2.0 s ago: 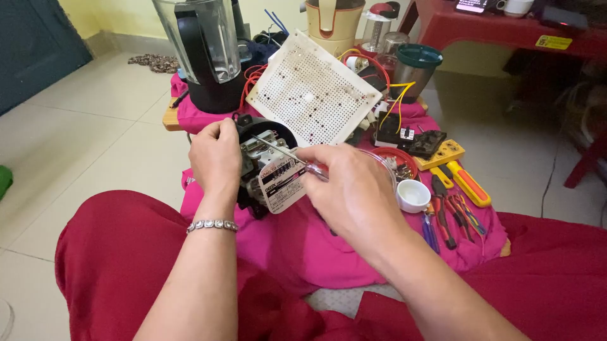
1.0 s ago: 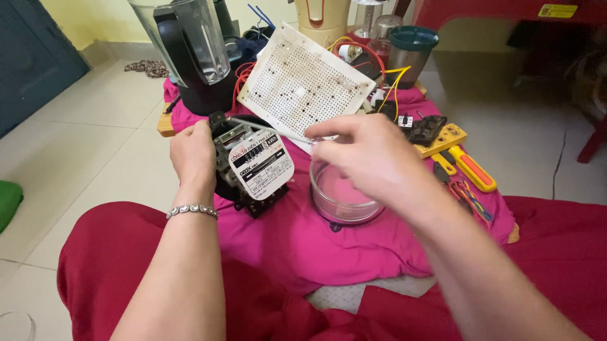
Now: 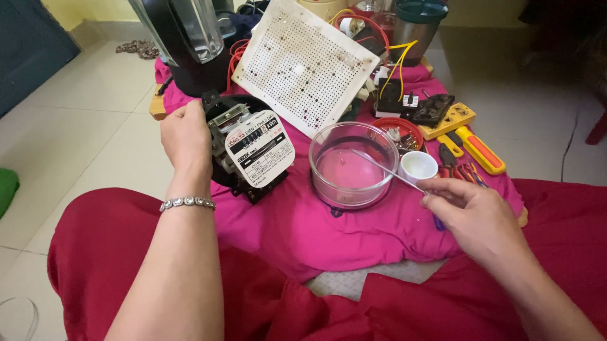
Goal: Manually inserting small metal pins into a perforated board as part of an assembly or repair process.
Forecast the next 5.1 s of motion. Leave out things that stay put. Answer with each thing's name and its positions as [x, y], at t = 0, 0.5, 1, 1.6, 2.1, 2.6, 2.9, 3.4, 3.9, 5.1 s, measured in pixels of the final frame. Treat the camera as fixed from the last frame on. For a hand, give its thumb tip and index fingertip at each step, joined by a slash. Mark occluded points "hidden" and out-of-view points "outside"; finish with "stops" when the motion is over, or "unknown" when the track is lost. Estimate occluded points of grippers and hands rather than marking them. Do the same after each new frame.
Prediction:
long red-handled screwdriver: [413, 185] [325, 123] [275, 107] [267, 104] [264, 104] [274, 111] [262, 108] [260, 109] [262, 108] [278, 143]
small black metal bracket: [211, 98] [211, 98] [212, 99] [212, 100] [214, 99] [215, 98] [214, 98] [215, 97] [215, 99] [226, 103]
left hand: [194, 106]/[207, 127] [195, 104]/[207, 128] [204, 105]/[215, 121] [202, 108]/[215, 122] [202, 108]/[216, 121] [203, 112]/[215, 126] [204, 109]/[216, 122] [204, 108]/[215, 119] [204, 109]/[216, 120] [213, 100]/[225, 112]
right hand: [424, 199]/[421, 193] [346, 138]/[340, 125] [287, 108]/[279, 104] [283, 102]/[276, 106] [282, 100]/[275, 106] [289, 112]/[284, 125] [284, 110]/[270, 113] [281, 109]/[267, 115] [283, 109]/[271, 115] [280, 141]/[275, 134]

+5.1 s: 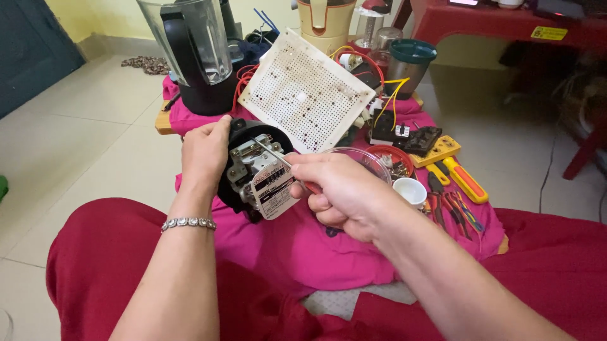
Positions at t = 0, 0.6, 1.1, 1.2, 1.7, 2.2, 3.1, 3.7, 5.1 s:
long red-handled screwdriver: [288, 165] [286, 161] [276, 156] [275, 156] [291, 163] [294, 160] [297, 162] stops
right hand: [293, 163]/[286, 156] [293, 164]/[289, 153] [291, 173]/[278, 166] [293, 178]/[283, 178] [303, 181]/[287, 169] [301, 170]/[298, 159] [307, 175]/[293, 161] [304, 165]/[297, 164] [303, 173]/[296, 162]

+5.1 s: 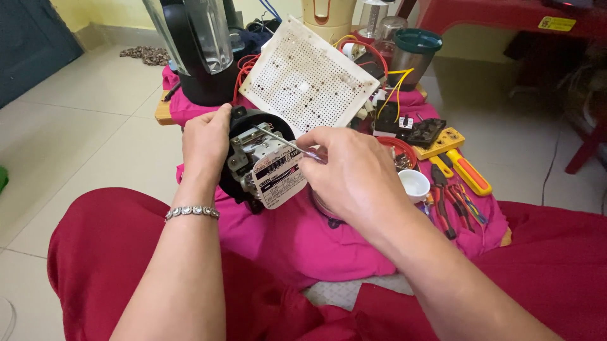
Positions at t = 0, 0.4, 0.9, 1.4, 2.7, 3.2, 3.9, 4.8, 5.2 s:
long red-handled screwdriver: [303, 151] [301, 151] [308, 153] [320, 154] [361, 156] [386, 186] [340, 222] [332, 234] [332, 234]
left hand: [228, 110]/[235, 118] [228, 109]/[235, 117] [230, 111]/[237, 121] [229, 110]/[235, 119] [228, 107]/[237, 127] [230, 108]/[235, 121] [221, 109]/[233, 129] [223, 100]/[238, 103] [248, 115]/[247, 110]
right hand: [307, 161]/[299, 151] [309, 163]/[298, 155] [316, 168]/[306, 156] [330, 174]/[324, 156] [375, 171]/[370, 155] [394, 196]/[387, 184] [352, 239]/[348, 222] [300, 122]/[295, 113] [260, 113]/[250, 101]

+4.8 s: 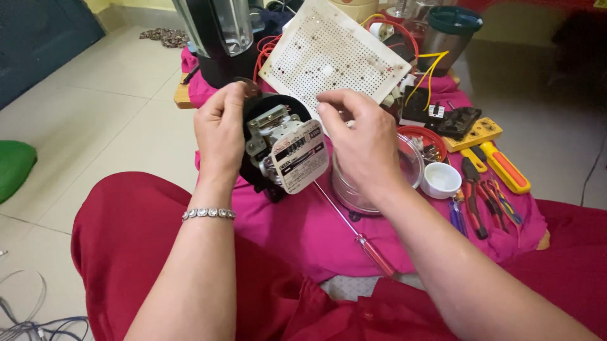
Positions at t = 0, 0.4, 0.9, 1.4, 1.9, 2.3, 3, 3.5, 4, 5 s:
black electricity meter with white faceplate: [279, 146] [279, 149] [274, 143] [268, 138] [263, 144] [263, 138] [264, 153] [261, 152] [258, 155] [242, 129]
small black metal bracket: [250, 90] [272, 95] hidden hidden hidden [358, 177] stops
left hand: [241, 86]/[257, 89] [267, 102]/[266, 97] [261, 99]/[260, 89] [235, 116]/[222, 110] [227, 117]/[222, 119] [253, 98]/[243, 112] [274, 117]/[248, 110] [234, 91]/[242, 114] [240, 95]/[247, 106] [180, 101]/[172, 95]
right hand: [322, 109]/[317, 100] [280, 100]/[270, 87] [372, 129]/[369, 120] [363, 151]/[360, 147] [306, 103]/[307, 108] [338, 114]/[297, 137] [334, 147]/[295, 169] [313, 130]/[313, 135] [260, 132]/[277, 111] [282, 129]/[290, 89]

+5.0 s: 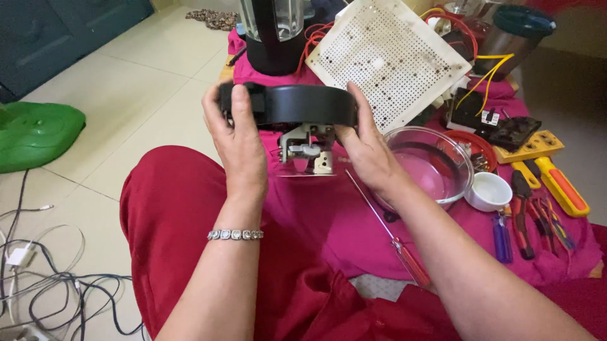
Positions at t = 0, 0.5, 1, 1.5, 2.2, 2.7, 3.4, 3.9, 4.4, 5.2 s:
black electricity meter with white faceplate: [296, 121] [322, 112] [353, 81] [380, 75] [327, 91] [317, 105] [350, 109] [300, 141] [295, 156] [301, 155]
left hand: [242, 87]/[231, 80] [269, 77]/[256, 58] [282, 31]/[265, 6] [315, 68]/[322, 57] [273, 118]/[306, 108] [266, 109]/[308, 117] [308, 170]/[305, 169] [258, 136]/[278, 144] [264, 150]/[267, 153] [276, 150]/[275, 155]
right hand: [337, 125]/[349, 83] [366, 114]/[385, 74] [409, 88]/[385, 82] [408, 108]/[373, 122] [374, 99]/[344, 103] [341, 131]/[362, 90] [377, 106]/[386, 106] [328, 137]/[326, 147] [375, 229]/[371, 231] [404, 206]/[396, 199]

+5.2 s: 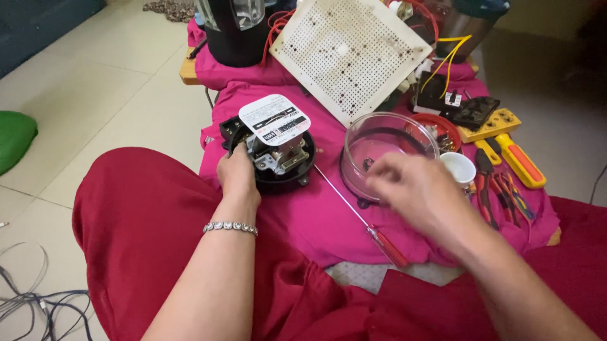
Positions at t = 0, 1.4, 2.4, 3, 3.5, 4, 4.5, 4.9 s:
black electricity meter with white faceplate: [272, 147] [236, 125] [255, 135] [260, 141] [248, 134] [223, 126] [203, 129] [207, 132]
round glass cover with black ring: [390, 159] [391, 156] [390, 157] [394, 159] [393, 159] [335, 108] [274, 84] [256, 81]
left hand: [246, 144]/[245, 149] [207, 135]/[213, 137] [224, 135]/[228, 138] [229, 140]/[233, 143] [221, 142]/[227, 144] [188, 138]/[191, 144] [172, 150]/[168, 156] [177, 150]/[171, 157]
right hand: [377, 189]/[369, 184] [429, 165]/[428, 164] [418, 166]/[436, 171] [432, 172]/[436, 174] [431, 172]/[432, 158] [372, 119]/[361, 114] [312, 83]/[307, 87] [291, 79]/[293, 83]

